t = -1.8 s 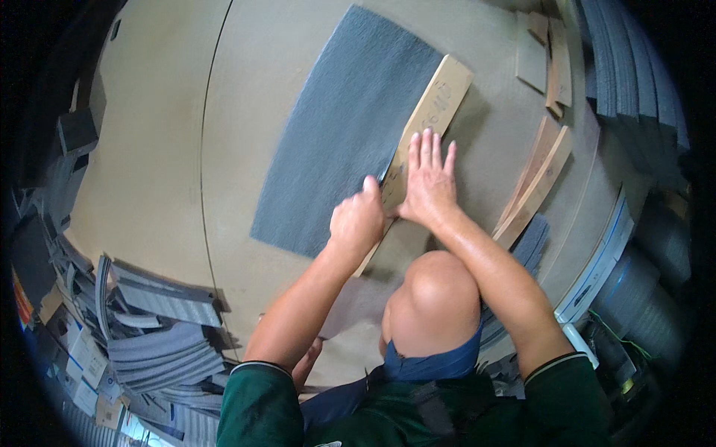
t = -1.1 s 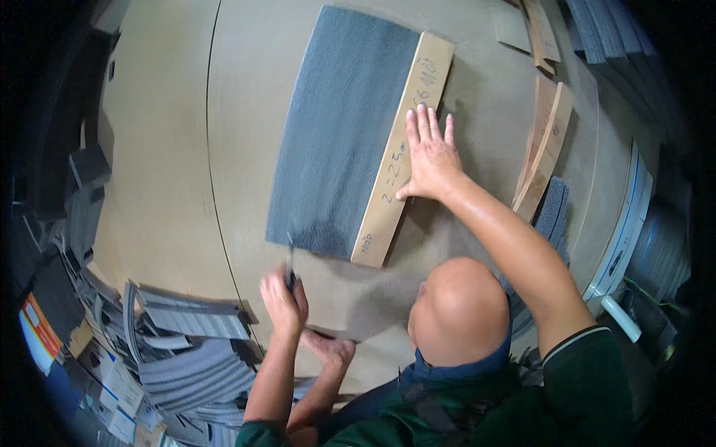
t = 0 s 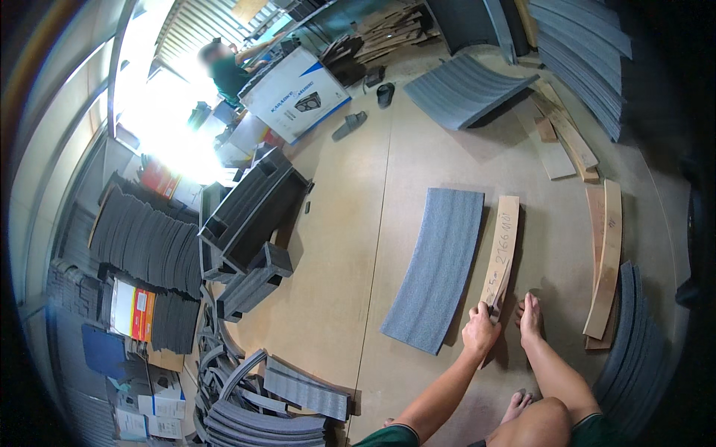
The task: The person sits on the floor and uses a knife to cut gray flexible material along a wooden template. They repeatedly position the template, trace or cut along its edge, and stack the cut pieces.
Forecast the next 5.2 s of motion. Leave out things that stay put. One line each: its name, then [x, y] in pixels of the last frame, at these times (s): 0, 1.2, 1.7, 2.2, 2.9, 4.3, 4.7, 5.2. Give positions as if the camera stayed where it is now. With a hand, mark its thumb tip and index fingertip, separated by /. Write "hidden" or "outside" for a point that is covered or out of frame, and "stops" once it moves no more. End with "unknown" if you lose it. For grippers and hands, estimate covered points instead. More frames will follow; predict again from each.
black-handled knife: [500, 294] [392, 265] [415, 285] [445, 292] stops
wooden template with handwriting: [501, 268] [439, 261] [473, 269] [477, 268] [477, 271] [476, 267] stops
left hand: [503, 321]/[484, 308] [404, 288]/[398, 286] [427, 303]/[422, 307] [469, 358]/[465, 325] [455, 354]/[471, 328] [443, 349]/[468, 329] stops
right hand: [527, 292]/[525, 293] [520, 321]/[531, 295] [466, 340]/[488, 311] [479, 269]/[499, 247] [478, 267]/[494, 241] [478, 266]/[492, 238] [477, 269]/[493, 242] [484, 262]/[477, 236]

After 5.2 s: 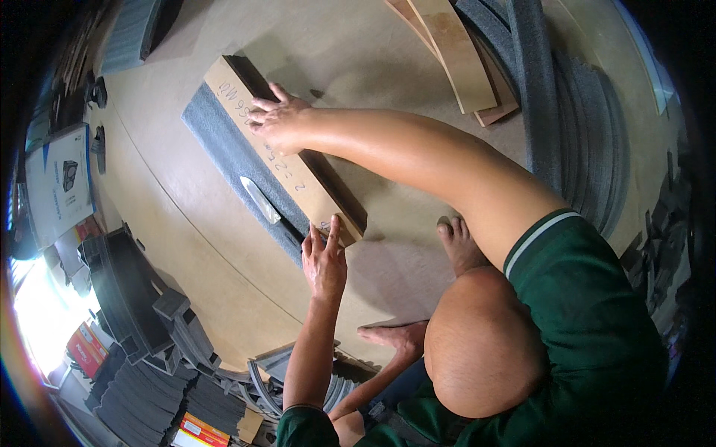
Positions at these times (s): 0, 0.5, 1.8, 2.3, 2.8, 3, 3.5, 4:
black-handled knife: [273, 212] [273, 212] [252, 216] [213, 102] [213, 83] [215, 81] [272, 162] [362, 326]
wooden template with handwriting: [280, 151] [282, 157] [287, 156] [295, 128] [284, 89] [280, 83] [303, 114] [305, 131]
left hand: [337, 251]/[335, 216] [337, 253]/[334, 218] [281, 238]/[275, 238] [221, 108]/[235, 118] [227, 89]/[242, 97] [225, 83]/[242, 90] [292, 163]/[302, 174] [379, 319]/[369, 326]
right hand: [281, 143]/[251, 125] [295, 145]/[267, 133] [309, 175]/[257, 122] [320, 175]/[272, 120] [313, 172]/[280, 121] [303, 163]/[277, 122] [310, 158]/[269, 113] [321, 172]/[270, 116]

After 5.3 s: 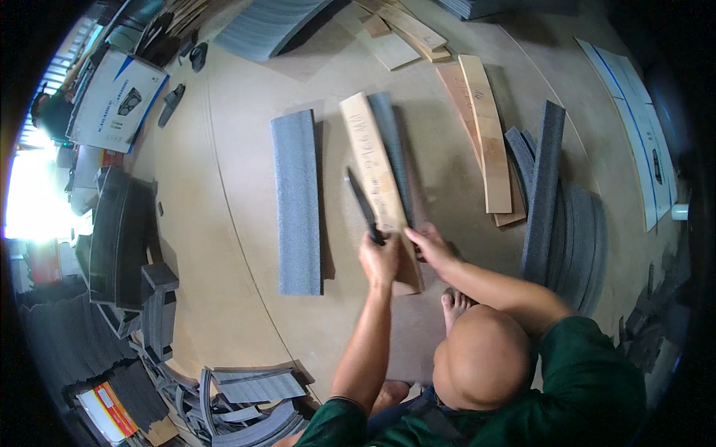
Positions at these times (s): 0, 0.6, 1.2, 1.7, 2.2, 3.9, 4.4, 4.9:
black-handled knife: [365, 208] [262, 219] [269, 241] [295, 247] [301, 255] stops
wooden template with handwriting: [378, 190] [320, 189] [298, 200] [363, 191] stops
gray foam strip: [397, 173] [579, 212] [576, 226] stops
left hand: [392, 232]/[383, 236] [290, 246]/[282, 250] [294, 251]/[290, 254] [324, 257]/[320, 263] [392, 276]/[363, 253] [360, 290]/[366, 275] stops
right hand: [408, 228]/[410, 233] [579, 246]/[584, 238] [375, 262]/[379, 231] [388, 261]/[399, 233] [357, 188]/[374, 159] [358, 194]/[374, 164] [358, 195]/[371, 162] [360, 190]/[360, 152]

